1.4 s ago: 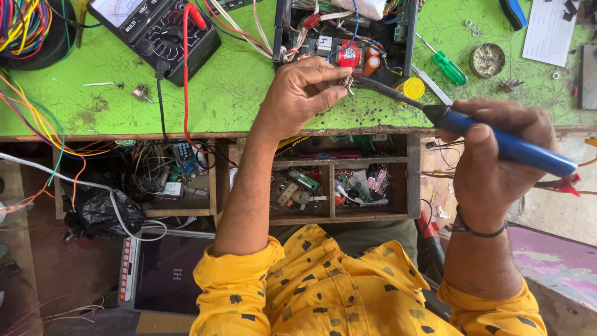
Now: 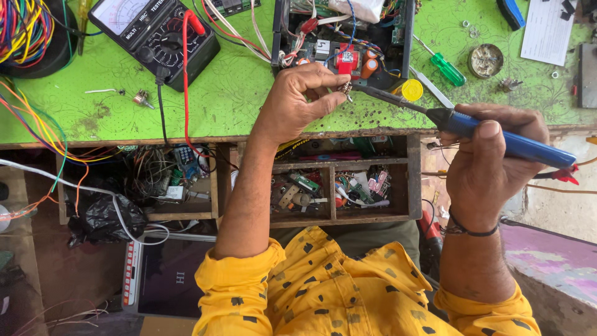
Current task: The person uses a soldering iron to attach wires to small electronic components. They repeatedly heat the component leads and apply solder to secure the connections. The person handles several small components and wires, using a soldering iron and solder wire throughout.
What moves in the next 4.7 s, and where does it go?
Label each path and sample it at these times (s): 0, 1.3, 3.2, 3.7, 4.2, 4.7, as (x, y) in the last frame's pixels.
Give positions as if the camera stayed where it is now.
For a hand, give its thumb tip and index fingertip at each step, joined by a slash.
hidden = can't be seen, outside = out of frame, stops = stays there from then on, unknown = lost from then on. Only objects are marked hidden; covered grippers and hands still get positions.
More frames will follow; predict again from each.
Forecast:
blue-handled soldering iron: (457, 122) (495, 130) hidden hidden hidden hidden
small metal potentiometer: (346, 90) (341, 85) (323, 114) (362, 185) (355, 202) (351, 216)
left hand: (344, 101)/(348, 83) (339, 102)/(342, 82) (328, 125)/(325, 106) (361, 194)/(367, 175) (349, 210)/(353, 181) (345, 220)/(351, 205)
right hand: (494, 123)/(491, 121) (477, 170)/(509, 149) unknown

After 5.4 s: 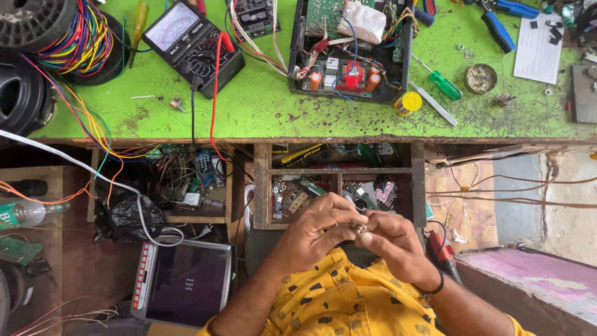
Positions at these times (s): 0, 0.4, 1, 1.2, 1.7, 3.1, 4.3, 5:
small metal potentiometer: (360, 230) (356, 228) (351, 225) (357, 210) (364, 107) stops
round metal flux tin: (480, 78) (480, 78) (480, 78) (480, 78) (480, 78) (480, 78) (370, 119) (367, 123)
thin blue wire: (354, 54) (354, 54) (354, 54) (354, 54) (354, 54) (347, 75) (349, 75) (348, 71)
left hand: (354, 236)/(362, 222) (348, 281)/(359, 282) (344, 232)/(343, 222) (350, 215)/(350, 204) (338, 56)/(331, 41) (363, 117)/(361, 112) (354, 121)/(347, 124) (353, 114)/(348, 114)
right hand: (366, 237)/(365, 241) (364, 282)/(359, 292) (355, 238)/(360, 233) (364, 221)/(369, 217) (369, 120)/(373, 112) (469, 96)/(509, 67) (363, 142)/(379, 107) (357, 146)/(381, 104)

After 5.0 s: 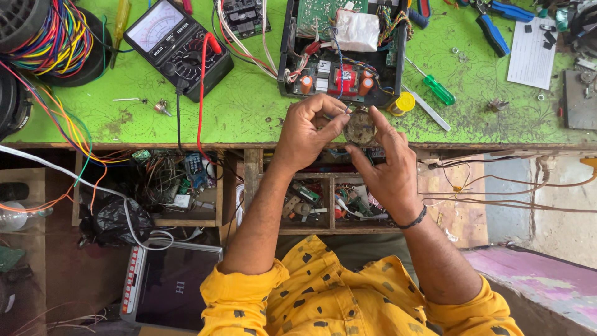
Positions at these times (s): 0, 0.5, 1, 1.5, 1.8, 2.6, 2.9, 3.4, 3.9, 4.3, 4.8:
small metal potentiometer: (361, 110) (361, 110) (361, 110) (361, 114) (354, 120) stops
round metal flux tin: (360, 128) (360, 128) (453, 66) stops
thin blue wire: (340, 73) (340, 72) (337, 70) (337, 68) (337, 72) (341, 73) (342, 73) (348, 79) stops
left hand: (345, 118)/(341, 117) (345, 118)/(342, 115) (348, 118)/(342, 117) (347, 120)/(344, 120) (341, 123)/(337, 120) (343, 124)/(341, 123) (345, 127)/(340, 125) (352, 133)/(346, 132) stops
right hand: (349, 151)/(374, 108) (353, 150)/(379, 109) (444, 88)/(467, 70) (368, 120)/(373, 116) (363, 126)/(369, 122) (543, 182)/(557, 184) (590, 197)/outside (518, 209)/(525, 194) (543, 228)/(526, 203) (523, 215)/(528, 201) (511, 208)/(532, 187)

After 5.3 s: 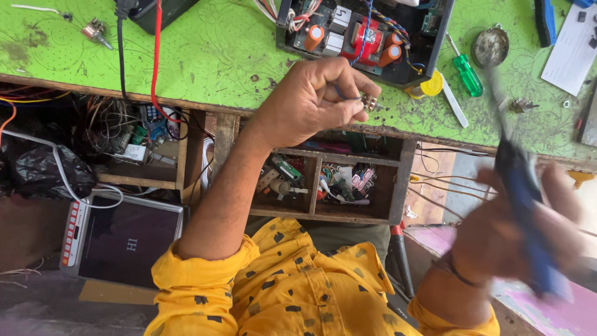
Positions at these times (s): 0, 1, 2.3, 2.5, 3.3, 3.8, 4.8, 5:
blue-handled soldering iron: (516, 173) (451, 80) (435, 93) (461, 128) (458, 210) stops
small metal potentiometer: (368, 102) (377, 106) (368, 116) (367, 116) (360, 115) (361, 115) stops
thin blue wire: (366, 35) (366, 29) (362, 41) (360, 42) (356, 44) (357, 45) (359, 49) (359, 49)
left hand: (357, 106)/(350, 103) (364, 94)/(372, 83) (357, 107)/(357, 108) (354, 111)/(352, 111) (349, 111)/(348, 111) (352, 112)/(348, 113) (355, 115)/(351, 115) (355, 116)/(351, 117)
right hand: (523, 221)/(516, 190) (383, 112)/(396, 106) (386, 135)/(380, 125) (417, 152)/(460, 138) (469, 243)/(488, 223) (462, 241)/(482, 222) stops

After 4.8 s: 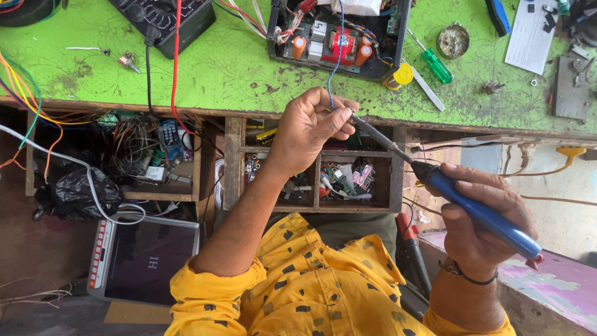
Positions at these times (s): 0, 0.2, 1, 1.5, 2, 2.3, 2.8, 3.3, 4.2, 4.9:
blue-handled soldering iron: (438, 179) (439, 180) (443, 181) (539, 139) (519, 129) (488, 149) (472, 147) (471, 144) (446, 157) (449, 157)
small metal potentiometer: (352, 113) (352, 113) (353, 115) (351, 116) (352, 86) (354, 90) (356, 90) (356, 91) (353, 96) (354, 97)
thin blue wire: (340, 54) (340, 55) (340, 55) (342, 50) (354, 28) (351, 31) (349, 35) stops
left hand: (343, 111)/(340, 111) (343, 111)/(341, 113) (344, 112)/(342, 112) (341, 111)/(339, 112) (347, 82)/(344, 84) (348, 86)/(343, 88) (349, 93)/(347, 87) (348, 91)/(345, 89) (346, 97)/(343, 92) (345, 98)/(342, 92)
right hand: (447, 203)/(465, 185) (446, 202)/(463, 183) (456, 206)/(474, 188) (571, 157)/(570, 150) (538, 155)/(547, 146) (526, 162)/(532, 156) (502, 157)/(512, 153) (500, 153)/(509, 150) (472, 180)/(483, 163) (476, 181)/(490, 162)

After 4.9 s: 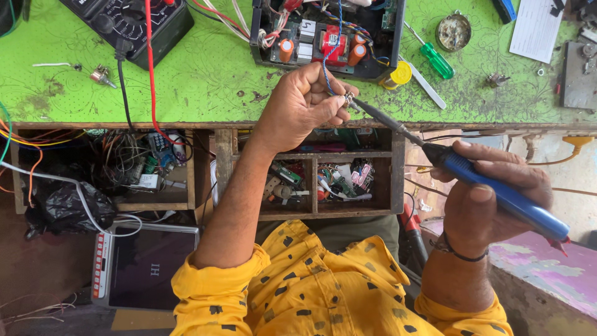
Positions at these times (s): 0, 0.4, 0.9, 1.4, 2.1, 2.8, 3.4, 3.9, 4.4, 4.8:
blue-handled soldering iron: (452, 162) (448, 161) (445, 159) (452, 162) (425, 77) (420, 80) (411, 77) (410, 78) (442, 83) (440, 70)
small metal potentiometer: (349, 98) (347, 97) (348, 97) (348, 97) (348, 99) (351, 103) (349, 94) (349, 95) (367, 81) (361, 82)
thin blue wire: (337, 44) (338, 43) (337, 44) (337, 43) (340, 38) outside stops
twisted dark wire with yellow tip: (367, 35) (367, 35) (367, 35) (367, 35) (367, 35) (367, 35) (367, 49) (356, 44) (345, 40) (347, 40)
left hand: (339, 99)/(336, 92) (338, 99)/(336, 93) (338, 99)/(336, 93) (339, 99)/(336, 94) (337, 99)/(334, 94) (338, 52)/(336, 29) (363, 62)/(363, 46) (364, 37)/(368, 28) (341, 64)/(347, 59) (356, 70)/(361, 66)
right hand: (483, 190)/(497, 166) (479, 184)/(493, 166) (474, 182)/(490, 165) (485, 192)/(497, 168) (354, 113)/(371, 103) (357, 110)/(364, 110) (354, 104)/(359, 104) (355, 103)/(359, 103) (373, 91)/(380, 89) (366, 89)/(372, 84)

